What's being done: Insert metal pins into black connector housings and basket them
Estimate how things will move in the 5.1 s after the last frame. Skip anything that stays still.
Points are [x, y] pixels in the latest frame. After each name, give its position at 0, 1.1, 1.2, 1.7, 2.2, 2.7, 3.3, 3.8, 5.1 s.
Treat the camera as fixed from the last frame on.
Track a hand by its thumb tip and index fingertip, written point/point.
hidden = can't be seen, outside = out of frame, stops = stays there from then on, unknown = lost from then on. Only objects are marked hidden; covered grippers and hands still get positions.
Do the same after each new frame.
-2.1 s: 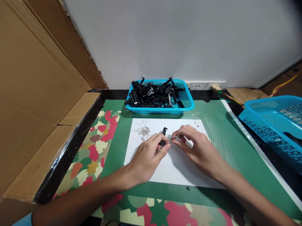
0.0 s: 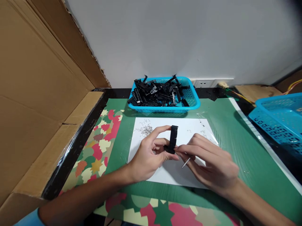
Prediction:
black connector housing: [173, 139] [173, 137] [174, 135] [175, 143] [175, 143] [172, 147] [171, 147] [173, 144] outside
thin metal insertion tool: [187, 161] [187, 156] [187, 152] [184, 148] [193, 132] [183, 136] [182, 138] [183, 139] hidden
left hand: [181, 158]/[173, 129] [179, 150]/[178, 131] [175, 146]/[182, 135] [177, 152]/[175, 135] [171, 149]/[172, 145] [171, 150]/[172, 151] [170, 149]/[171, 151] [171, 148]/[171, 151] [165, 146]/[177, 140]
right hand: [184, 149]/[176, 152] [186, 147]/[175, 142] [188, 145]/[176, 141] [188, 141]/[179, 142] [191, 137]/[180, 133] [176, 141]/[175, 147] [176, 143]/[175, 147] [177, 142]/[176, 149] outside

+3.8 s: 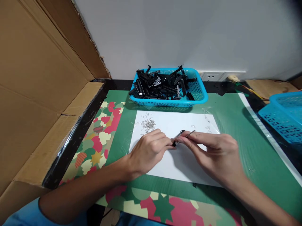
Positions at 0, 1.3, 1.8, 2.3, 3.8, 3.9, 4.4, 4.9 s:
black connector housing: [177, 139] outside hidden hidden hidden hidden hidden hidden
thin metal insertion tool: [189, 134] hidden hidden hidden [200, 123] stops
left hand: [173, 144]/[173, 146] [168, 141]/[182, 135] [167, 145]/[181, 146] [167, 148]/[178, 149] [172, 137]/[174, 129] [172, 138]/[174, 131] [172, 139]/[177, 133] [175, 138]/[178, 131]
right hand: [182, 138]/[180, 144] outside [238, 89]/[234, 95] [183, 85]/[185, 81] [196, 124]/[195, 125] [196, 125]/[194, 127] [194, 126]/[195, 126] [197, 124]/[198, 127]

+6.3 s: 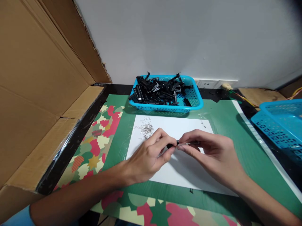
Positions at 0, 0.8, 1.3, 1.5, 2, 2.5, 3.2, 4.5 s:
black connector housing: [172, 144] [172, 134] [178, 136] [179, 139] [177, 142] [176, 142] [175, 139] [173, 149]
thin metal insertion tool: [186, 143] [190, 138] [188, 150] [183, 163] [182, 176] [185, 182] [195, 163] [182, 139]
left hand: [173, 149]/[177, 148] [171, 145]/[174, 141] [173, 150]/[172, 144] [168, 148]/[173, 149] [168, 151]/[173, 153] [169, 152]/[172, 154] [175, 152]/[170, 144] [173, 153]/[173, 153]
right hand: [180, 145]/[180, 145] [178, 142]/[179, 150] [185, 150]/[182, 150] [186, 153]/[179, 153] [193, 168]/[175, 159] [191, 164]/[174, 156] [183, 149]/[177, 143] [177, 144]/[179, 147]

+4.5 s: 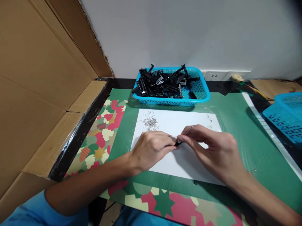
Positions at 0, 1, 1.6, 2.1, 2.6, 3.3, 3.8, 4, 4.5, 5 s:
black connector housing: [177, 142] [179, 134] [199, 167] [197, 167] [195, 166] [191, 155] [174, 124] [177, 126] stops
thin metal insertion tool: [187, 132] hidden [161, 121] [160, 122] [166, 122] [178, 119] [203, 132] [198, 134] [191, 136] [197, 135]
left hand: [177, 146]/[177, 146] [178, 142]/[177, 138] [189, 180]/[197, 177] [190, 177]/[197, 173] [189, 175]/[197, 172] [186, 166]/[194, 161] [176, 133]/[182, 130] [179, 135]/[182, 136] [179, 136]/[181, 136] [179, 135]/[182, 141]
right hand: [182, 137]/[183, 139] [206, 98]/[205, 102] [159, 125]/[160, 127] [159, 127]/[160, 128] [159, 123]/[162, 125] [170, 122]/[170, 124] [192, 140]/[192, 140] [188, 138]/[185, 141] [182, 138]/[176, 137] [181, 141]/[177, 141]

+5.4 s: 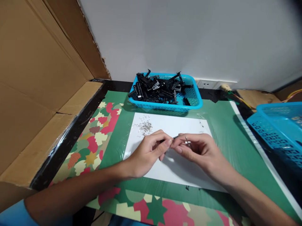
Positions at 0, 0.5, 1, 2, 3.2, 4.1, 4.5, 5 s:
black connector housing: [174, 139] [173, 134] [172, 134] [167, 133] [177, 148] [175, 148] [174, 145] [173, 144]
thin metal insertion tool: [186, 141] hidden hidden [181, 144] [190, 134] [181, 141] stops
left hand: [175, 141]/[175, 151] [173, 137]/[174, 143] [174, 138]/[175, 143] [172, 144]/[173, 143] [181, 157]/[185, 155] [182, 160]/[185, 158] [176, 155]/[182, 155] [175, 154]/[181, 154]
right hand: [174, 146]/[170, 150] [176, 142]/[174, 142] [177, 142]/[175, 142] [176, 146]/[176, 149] [185, 133]/[187, 137] [182, 141]/[182, 144] [183, 145]/[181, 142] [180, 143]/[182, 142]

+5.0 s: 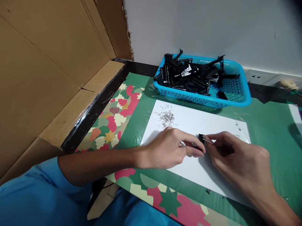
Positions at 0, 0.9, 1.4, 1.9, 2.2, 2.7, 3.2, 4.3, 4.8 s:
thin metal insertion tool: [209, 141] [215, 134] [212, 136] [209, 140] [215, 136] [227, 128] [223, 132] hidden [269, 132]
left hand: [202, 153]/[210, 155] [203, 154]/[208, 154] [204, 155]/[207, 154] [202, 154]/[207, 153] [202, 153]/[207, 152] [199, 151]/[207, 153] [197, 149]/[202, 150] [189, 126]/[200, 129] [213, 84]/[206, 85]
right hand: [206, 142]/[207, 141] [215, 135]/[207, 135] [213, 137]/[205, 140] [214, 140]/[209, 148] [231, 134]/[218, 128] [220, 127]/[215, 132] [214, 130]/[212, 133] unknown

